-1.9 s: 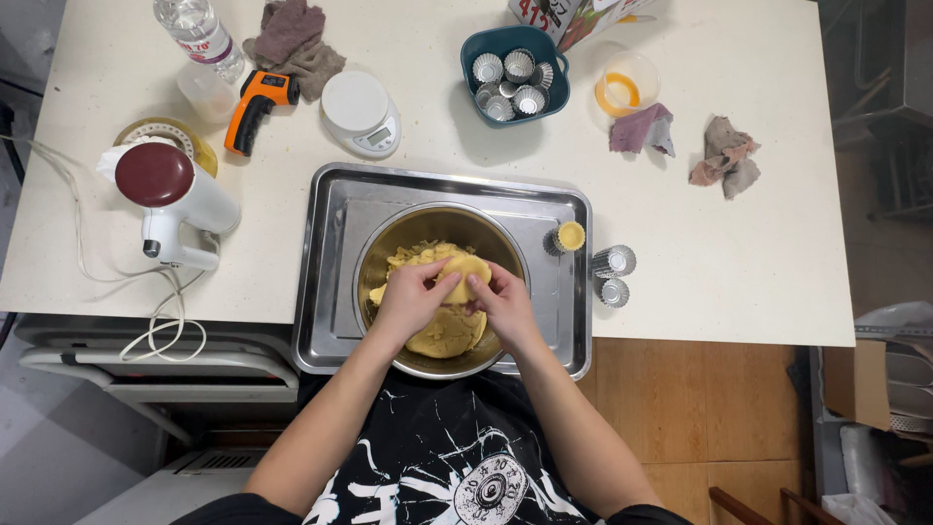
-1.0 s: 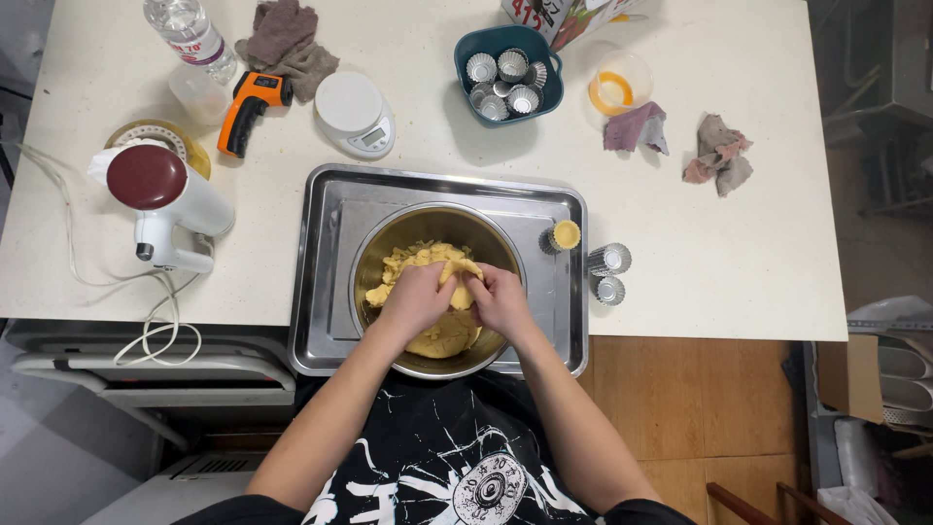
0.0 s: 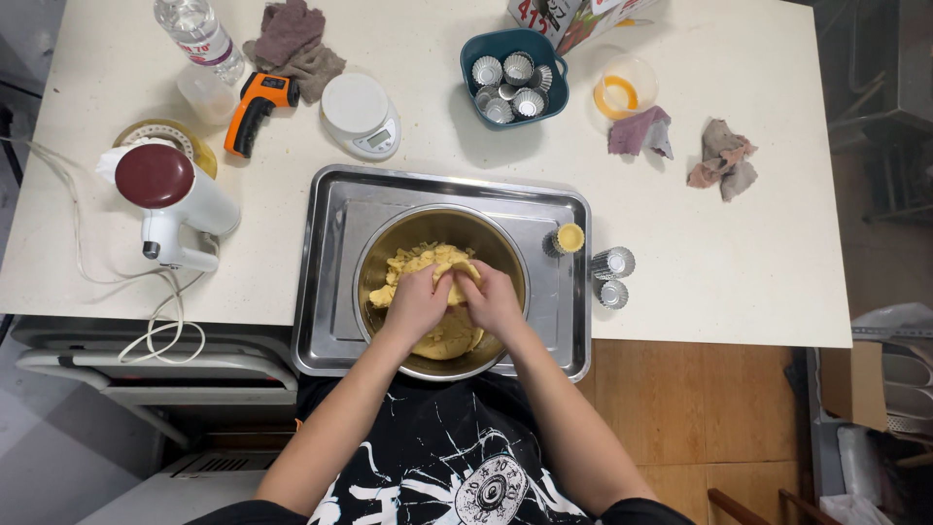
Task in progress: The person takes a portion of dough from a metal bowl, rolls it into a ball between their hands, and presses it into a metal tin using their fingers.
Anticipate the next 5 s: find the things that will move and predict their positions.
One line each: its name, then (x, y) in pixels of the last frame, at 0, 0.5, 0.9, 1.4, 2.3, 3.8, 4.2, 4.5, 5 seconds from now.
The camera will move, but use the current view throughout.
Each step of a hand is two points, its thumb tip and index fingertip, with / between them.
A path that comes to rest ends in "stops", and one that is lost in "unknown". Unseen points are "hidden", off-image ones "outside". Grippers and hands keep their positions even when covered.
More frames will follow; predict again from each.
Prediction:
fluted metal tart tin lined with dough: (458, 277) (453, 281) (437, 262) (451, 264) (443, 261) (458, 274) stops
left hand: (448, 271)/(449, 271) (450, 278)/(446, 276) (432, 252)/(431, 245) (444, 265)/(444, 263) (441, 260)/(447, 260) (450, 276)/(451, 278) (456, 273)/(456, 265) (454, 276)/(454, 277) (451, 264)/(453, 269)

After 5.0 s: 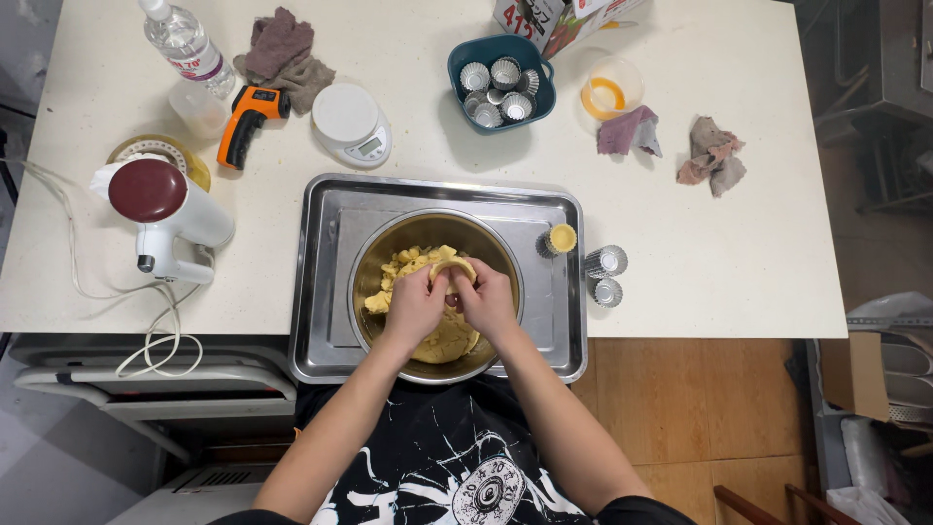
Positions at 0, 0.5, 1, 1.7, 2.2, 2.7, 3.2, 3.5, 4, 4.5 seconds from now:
left hand: (445, 270)/(447, 275) (448, 279)/(441, 287) (444, 274)/(440, 260) (445, 276)/(445, 266) (444, 269)/(445, 274) (449, 278)/(452, 271) (453, 274)/(452, 266) (436, 271)/(440, 268) (439, 268)/(431, 284) (436, 267)/(427, 269)
right hand: (456, 269)/(450, 265) (459, 270)/(454, 260) (455, 270)/(453, 256) (453, 271)/(452, 257) (455, 271)/(449, 261) (453, 274)/(446, 261) (459, 272)/(449, 269) (462, 269)/(449, 271) (448, 286)/(437, 288) (451, 289)/(451, 274)

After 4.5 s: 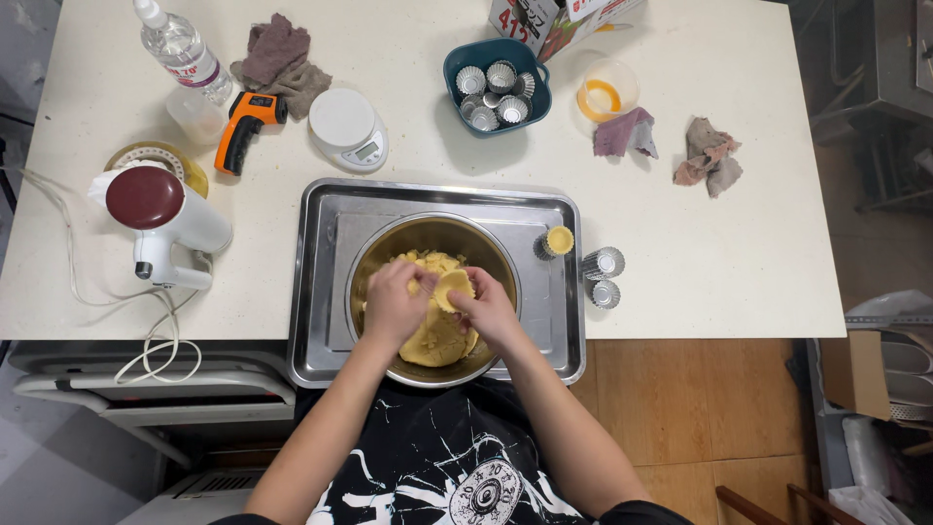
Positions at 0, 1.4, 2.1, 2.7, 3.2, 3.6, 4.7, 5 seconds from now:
left hand: (433, 270)/(425, 272) (417, 263)/(416, 258) (432, 268)/(431, 295) (442, 276)/(438, 298) (418, 264)/(416, 287) (424, 265)/(418, 286) (429, 272)/(431, 303) (428, 273)/(426, 277)

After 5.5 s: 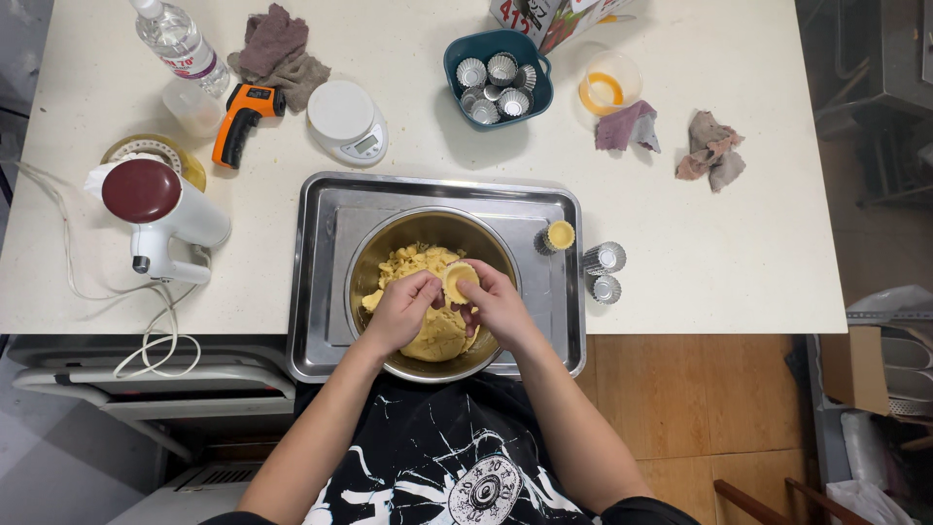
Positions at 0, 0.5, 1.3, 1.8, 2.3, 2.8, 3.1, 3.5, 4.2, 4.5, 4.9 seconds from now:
fluted metal tart tin lined with dough: (461, 281) (450, 291) (448, 282) (454, 277) (452, 274) (448, 277) (446, 279) (449, 280) (448, 292) (449, 293) (444, 305)
left hand: (439, 282)/(439, 298) (430, 263)/(441, 250) (443, 277)/(444, 262) (445, 282)/(448, 265) (443, 274)/(445, 257) (442, 281)/(446, 265) (444, 283)/(442, 267) (444, 284)/(440, 275) (418, 260)/(438, 271) (414, 263)/(418, 258) (431, 275)/(424, 288)
right hand: (461, 282)/(453, 266) (452, 288)/(452, 273) (450, 287)/(453, 270) (454, 278)/(446, 258) (459, 273)/(455, 261) (452, 276)/(450, 264) (451, 278)/(449, 269) (451, 284)/(448, 269) (447, 285)/(436, 282) (449, 285)/(444, 276) (442, 298)/(440, 289)

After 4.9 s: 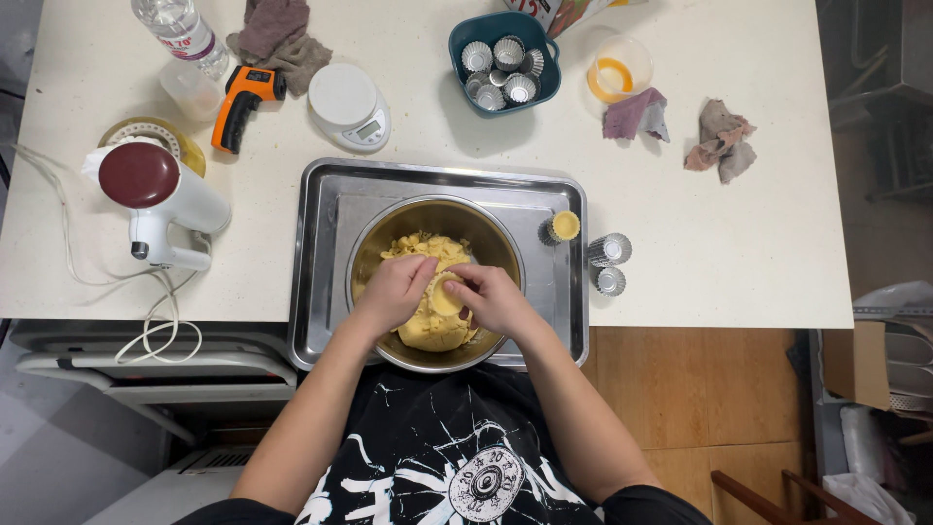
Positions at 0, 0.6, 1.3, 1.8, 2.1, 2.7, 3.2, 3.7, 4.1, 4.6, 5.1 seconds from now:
fluted metal tart tin lined with dough: (448, 293) (460, 270) (460, 266) (464, 262) (455, 269) (455, 274) (460, 274) (452, 281) (460, 276) (465, 276) (456, 281)
left hand: (435, 263)/(428, 276) (444, 273)/(436, 297) (449, 279)/(440, 293) (437, 263)/(439, 272) (443, 269)/(439, 261) (438, 261)/(429, 279) (440, 262)/(428, 277) (436, 258)/(431, 278) (444, 272)/(438, 282) (433, 264)/(435, 269) (446, 271)/(429, 283)
right hand: (446, 287)/(444, 277) (462, 265)/(454, 261) (462, 261)/(459, 253) (467, 256)/(466, 245) (458, 265)/(456, 262) (450, 272)/(445, 261) (456, 270)/(454, 260) (445, 282)/(440, 273) (455, 271)/(450, 262) (460, 270)/(455, 260) (448, 276)/(451, 261)

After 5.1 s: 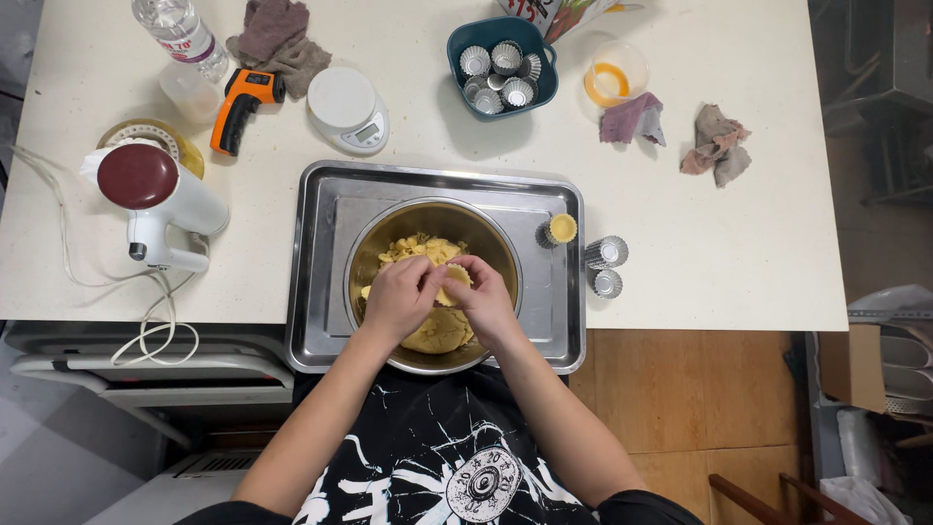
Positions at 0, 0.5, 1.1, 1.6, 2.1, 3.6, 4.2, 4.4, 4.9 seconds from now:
fluted metal tart tin lined with dough: (453, 283) (461, 279) (454, 276) (455, 276) (457, 276) (432, 290) (441, 289) (438, 296) (434, 294)
left hand: (444, 274)/(427, 286) (420, 267)/(414, 265) (435, 264)/(428, 276) (434, 271)/(426, 284) (423, 271)/(430, 267) (421, 259)/(424, 241) (433, 266)/(433, 241) (429, 266)/(433, 241) (404, 248)/(438, 235)
right hand: (446, 279)/(449, 264) (457, 273)/(459, 260) (451, 270)/(450, 255) (453, 270)/(456, 254) (453, 270)/(451, 257) (437, 274)/(434, 260) (432, 283)/(429, 271) stops

